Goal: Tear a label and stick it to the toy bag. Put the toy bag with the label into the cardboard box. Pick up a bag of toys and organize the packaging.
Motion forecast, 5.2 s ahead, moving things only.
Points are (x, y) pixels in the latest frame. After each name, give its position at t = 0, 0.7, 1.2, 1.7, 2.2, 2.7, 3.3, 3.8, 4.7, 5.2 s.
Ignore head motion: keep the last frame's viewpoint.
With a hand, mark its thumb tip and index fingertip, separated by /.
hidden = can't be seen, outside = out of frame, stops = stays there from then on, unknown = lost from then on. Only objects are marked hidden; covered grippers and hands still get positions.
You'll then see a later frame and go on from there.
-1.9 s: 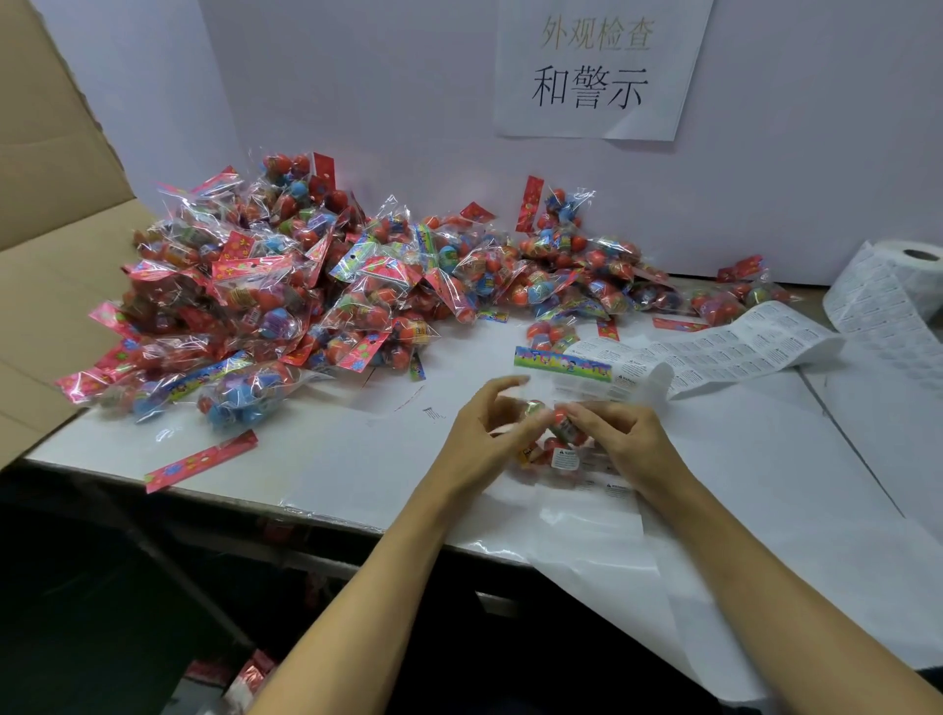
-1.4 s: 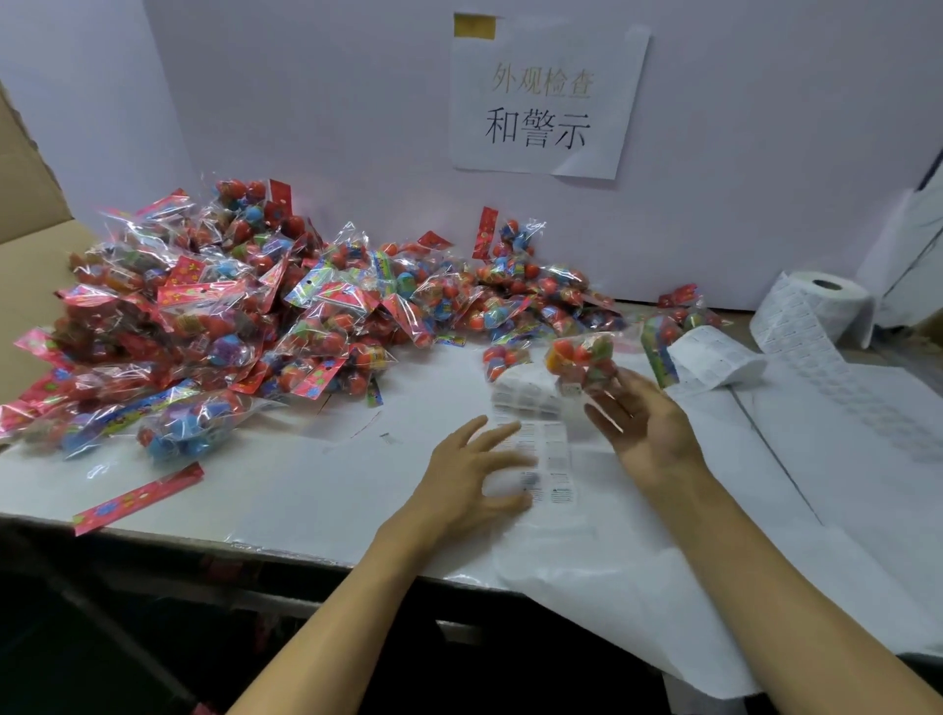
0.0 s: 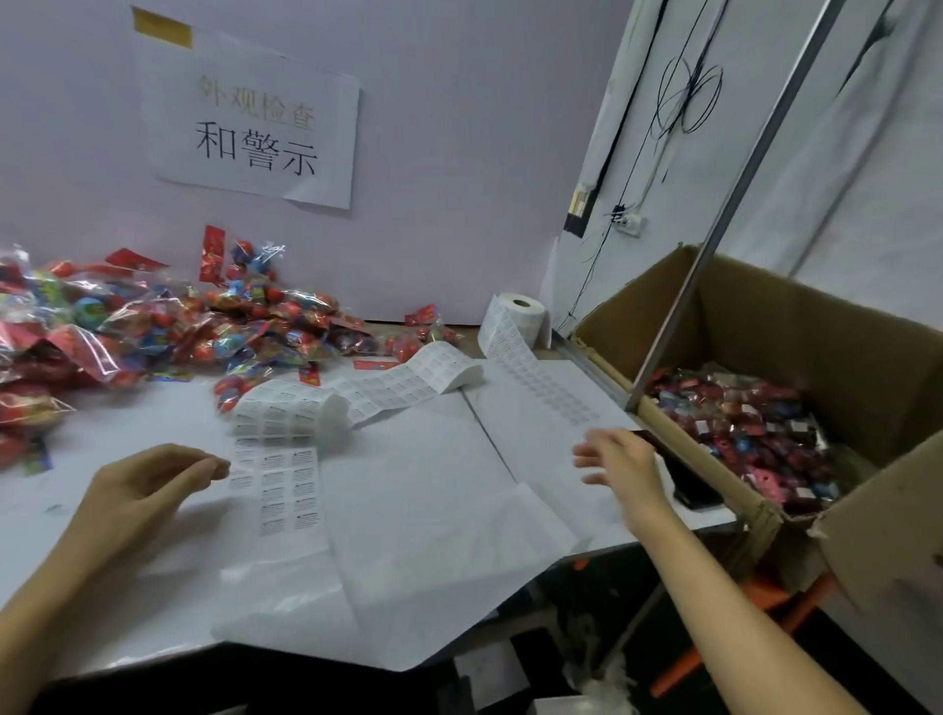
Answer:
red-header bag of blue and red toy eggs: outside outside outside (66, 429) (219, 495) (226, 487) (238, 497) (245, 486) (235, 443) (232, 464)
left hand: (214, 469)/(228, 461) (186, 483)/(195, 485) outside (98, 426)/outside (233, 473)/(229, 476) (209, 454)/(228, 476) (229, 477)/(235, 485) (234, 475)/(238, 476) (216, 465)/(233, 460) (211, 462)/(216, 452)
right hand: (602, 438)/(594, 444) (235, 491)/(243, 465) (239, 489)/(247, 460) (239, 484)/(248, 458) (266, 441)/(254, 448) (264, 450)/(260, 464) (244, 466)/(255, 500) (255, 458)/(255, 487) (229, 495)/(237, 457) (259, 455)/(255, 441)

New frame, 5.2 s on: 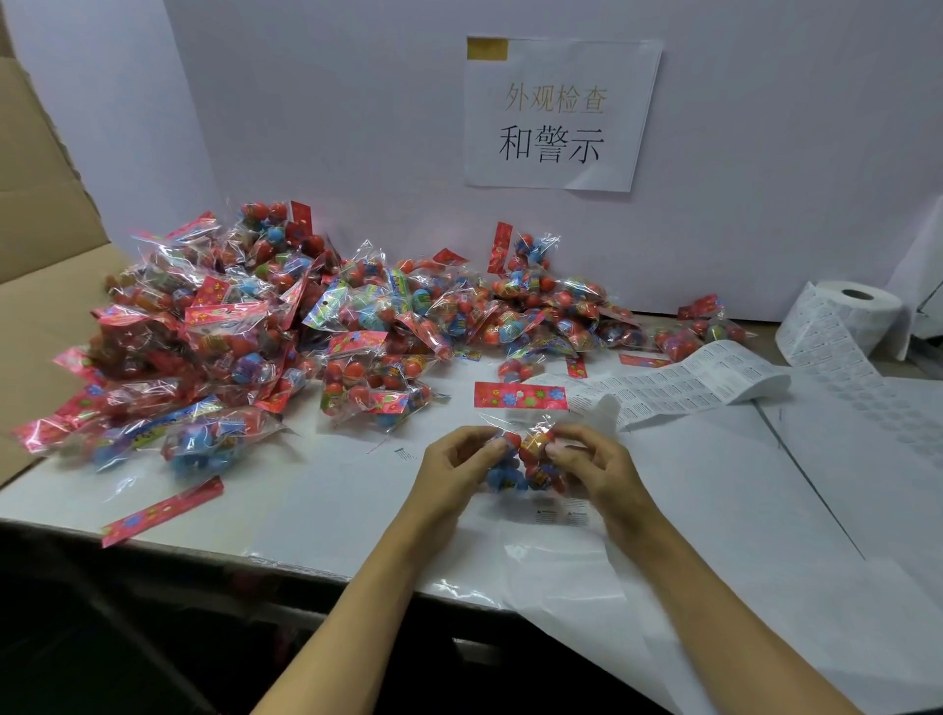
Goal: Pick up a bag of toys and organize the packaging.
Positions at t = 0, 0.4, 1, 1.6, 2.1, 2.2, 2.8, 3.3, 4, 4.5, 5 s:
red-header bag of blue and red toy eggs: (523, 447) (527, 452) (538, 449) (527, 414) (532, 419) (531, 419) (531, 413) (521, 399) (528, 395) (513, 378) (568, 437)
left hand: (507, 440)/(507, 432) (510, 447)/(514, 444) (515, 443)/(509, 429) (519, 460)/(509, 431) (520, 470)/(508, 441) (520, 471)/(514, 444) (520, 460)/(525, 445) (505, 446)/(503, 429) (497, 440)/(499, 427) (475, 432)/(487, 417) (509, 464)/(515, 458)
right hand: (546, 443)/(540, 428) (540, 444)/(534, 439) (554, 434)/(541, 438) (545, 436)/(537, 427) (528, 467)/(524, 465) (529, 467)/(524, 465) (538, 465)/(528, 470) (542, 447)/(531, 448) (555, 451)/(554, 452) (588, 427)/(575, 429) (605, 412)/(562, 428)

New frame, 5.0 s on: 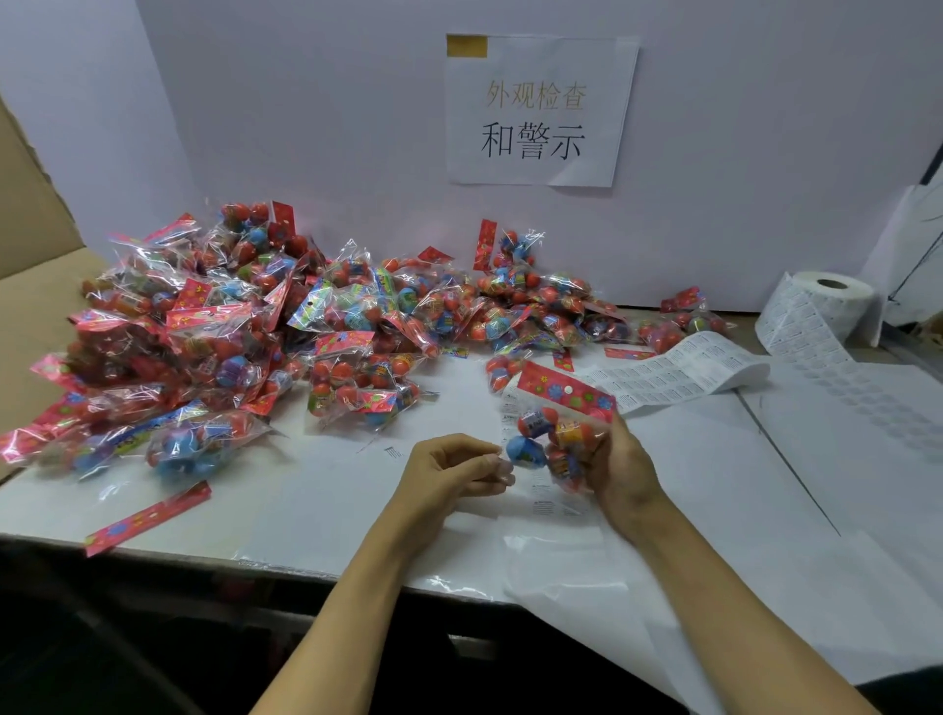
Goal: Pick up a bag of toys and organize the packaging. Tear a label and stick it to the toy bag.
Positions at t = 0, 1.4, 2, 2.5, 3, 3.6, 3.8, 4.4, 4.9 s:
red-header bag of blue and red toy eggs: (556, 429) (521, 481) (483, 432) (443, 424) stops
long white strip of labels: (613, 386) (613, 386) (613, 386) (563, 395) (553, 392) (547, 382) (544, 384) (549, 386) (541, 392)
left hand: (498, 458)/(504, 453) (511, 455)/(510, 471) (474, 435)/(446, 412) (512, 464)/(499, 475) (540, 503)/(501, 491) (493, 453)/(482, 404) (500, 463)/(479, 411) (497, 450)/(510, 455) (511, 471)/(525, 471)
right hand: (592, 404)/(550, 422) (527, 459)/(522, 467) (570, 415)/(548, 433) (583, 407)/(557, 431) (583, 408)/(556, 435) (546, 441)/(543, 451) (536, 454)/(537, 427) (539, 468)/(531, 458) (514, 481)/(523, 472)

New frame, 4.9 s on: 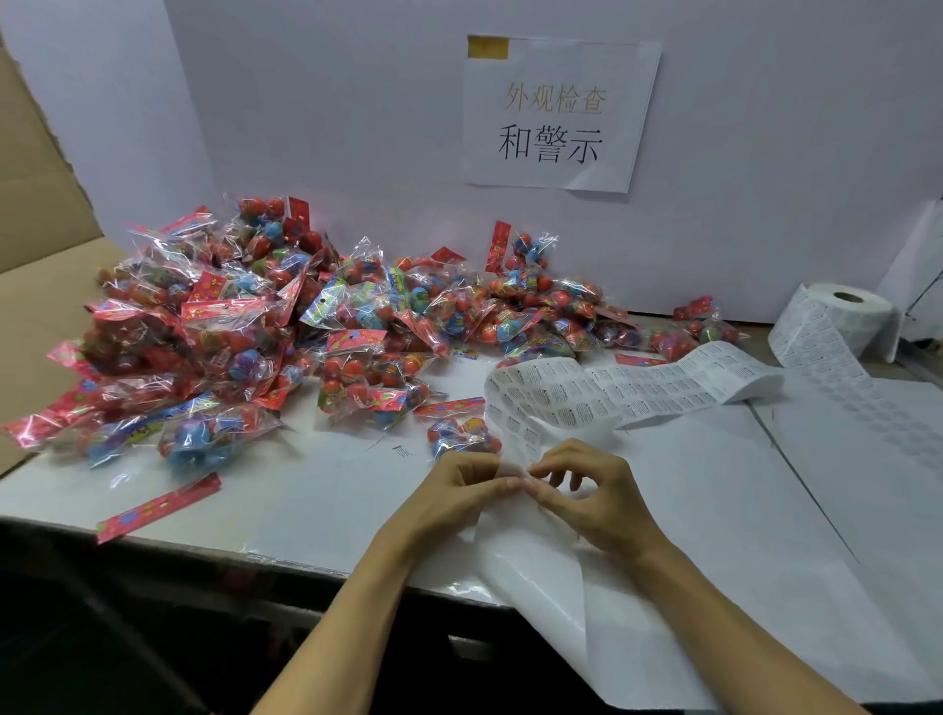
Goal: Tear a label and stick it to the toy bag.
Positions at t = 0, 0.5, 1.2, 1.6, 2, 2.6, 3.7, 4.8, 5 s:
red-header bag of blue and red toy eggs: (460, 431) (460, 431) (460, 431) (460, 431) (460, 431) (460, 431) (501, 431) (502, 454) (511, 446)
long white strip of labels: (553, 397) (560, 394) (562, 392) (565, 397) (579, 403) stops
small white printed label: (526, 475) (543, 473) (582, 441) (561, 442) (536, 465) (522, 470) (567, 381) (584, 377) (592, 380)
left hand: (520, 475)/(534, 476) (517, 481)/(532, 478) (523, 477)/(509, 432) (536, 499)/(541, 480) (543, 489)/(544, 479) (537, 474)/(530, 478) (505, 455)/(472, 408) (497, 436)/(512, 438) (521, 470)/(510, 434)
right hand: (523, 486)/(533, 477) (544, 470)/(550, 482) (587, 438)/(584, 448) (562, 448)/(567, 458) (538, 463)/(546, 454) (531, 476)/(531, 466) (542, 459)/(572, 384) (530, 443)/(580, 383) (539, 439)/(587, 385)

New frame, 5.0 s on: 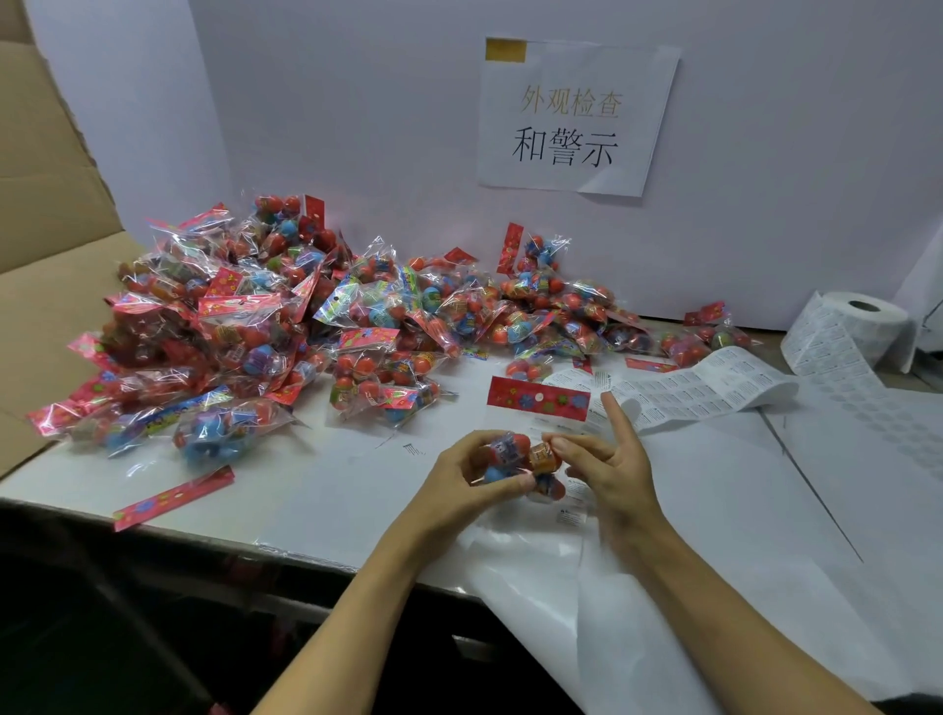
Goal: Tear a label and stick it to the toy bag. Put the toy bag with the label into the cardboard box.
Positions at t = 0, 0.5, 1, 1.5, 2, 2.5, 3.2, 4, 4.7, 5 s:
red-header bag of blue and red toy eggs: (528, 445) (501, 427) (500, 426) (500, 427) (500, 426) (499, 427) (501, 426) (518, 431) (650, 452) (724, 537)
small white printed label: (604, 383) (585, 421) (528, 464) (527, 465) (525, 466) (526, 462) (522, 462) (582, 483) (638, 503) (742, 591)
left hand: (532, 470)/(521, 435) (510, 468)/(504, 431) (517, 469)/(503, 426) (529, 466)/(507, 429) (523, 467)/(503, 433) (524, 471)/(503, 427) (523, 476)/(507, 431) (534, 481)/(526, 440) (541, 524)/(544, 477) (557, 499)/(562, 485)
right hand: (550, 440)/(599, 388) (578, 433)/(579, 430) (537, 464)/(541, 471) (537, 464)/(541, 468) (533, 463)/(541, 470) (541, 448)/(544, 451) (530, 474)/(531, 461) (545, 455)/(545, 446) (638, 471)/(648, 468) (721, 539)/(715, 530)

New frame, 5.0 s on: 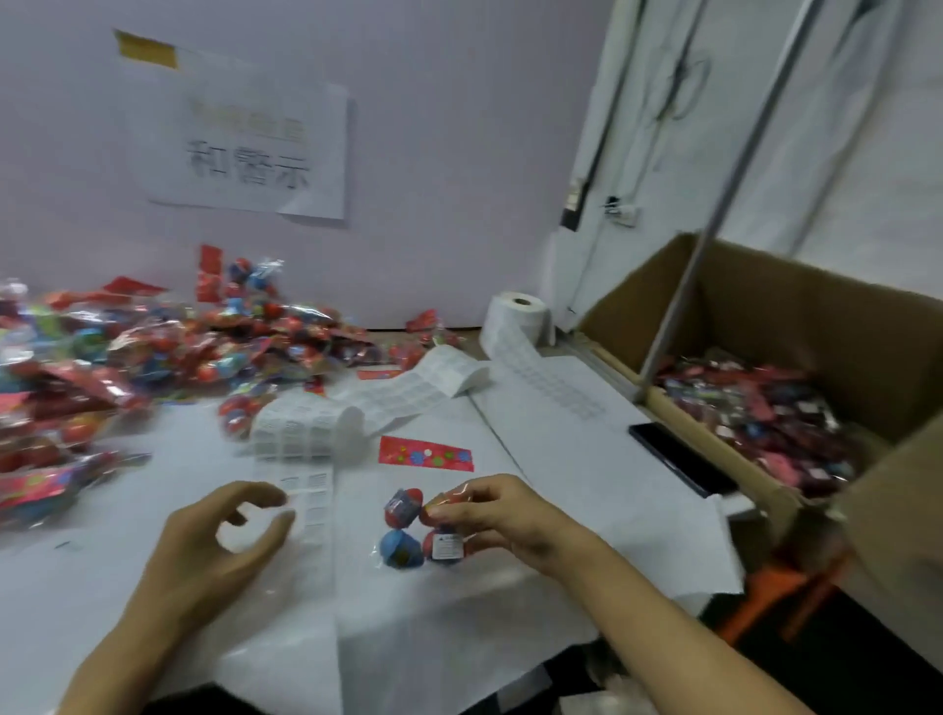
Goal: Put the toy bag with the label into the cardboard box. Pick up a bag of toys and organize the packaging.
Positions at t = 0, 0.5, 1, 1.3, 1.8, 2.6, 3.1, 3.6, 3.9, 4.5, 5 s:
red-header bag of blue and red toy eggs: (424, 509) (760, 395) hidden hidden hidden hidden hidden hidden hidden hidden hidden
red-header bag of red and green toy eggs: (37, 423) (37, 423) (37, 423) (37, 423) (37, 423) (127, 438) (223, 463) (217, 505) (222, 512) (242, 508) (238, 493)
left hand: (282, 533)/(281, 517) (284, 549)/(271, 528) (257, 509)/(264, 512) (178, 502)/(189, 505) (124, 487)/(94, 481) (155, 505)/(94, 454) (216, 481)/(167, 455) (216, 495)/(217, 494) (213, 495)/(220, 496) (243, 509)/(230, 490) (243, 511)/(229, 494)
right hand: (424, 511)/(424, 504) (757, 450)/(731, 463) (337, 451)/(336, 452) (188, 488)/(184, 484) (209, 499)/(199, 512) (198, 524)/(207, 540) (248, 464)/(243, 474) (228, 498)/(225, 506) (235, 503)/(229, 519) (255, 496)/(249, 513) (248, 489)/(247, 506)

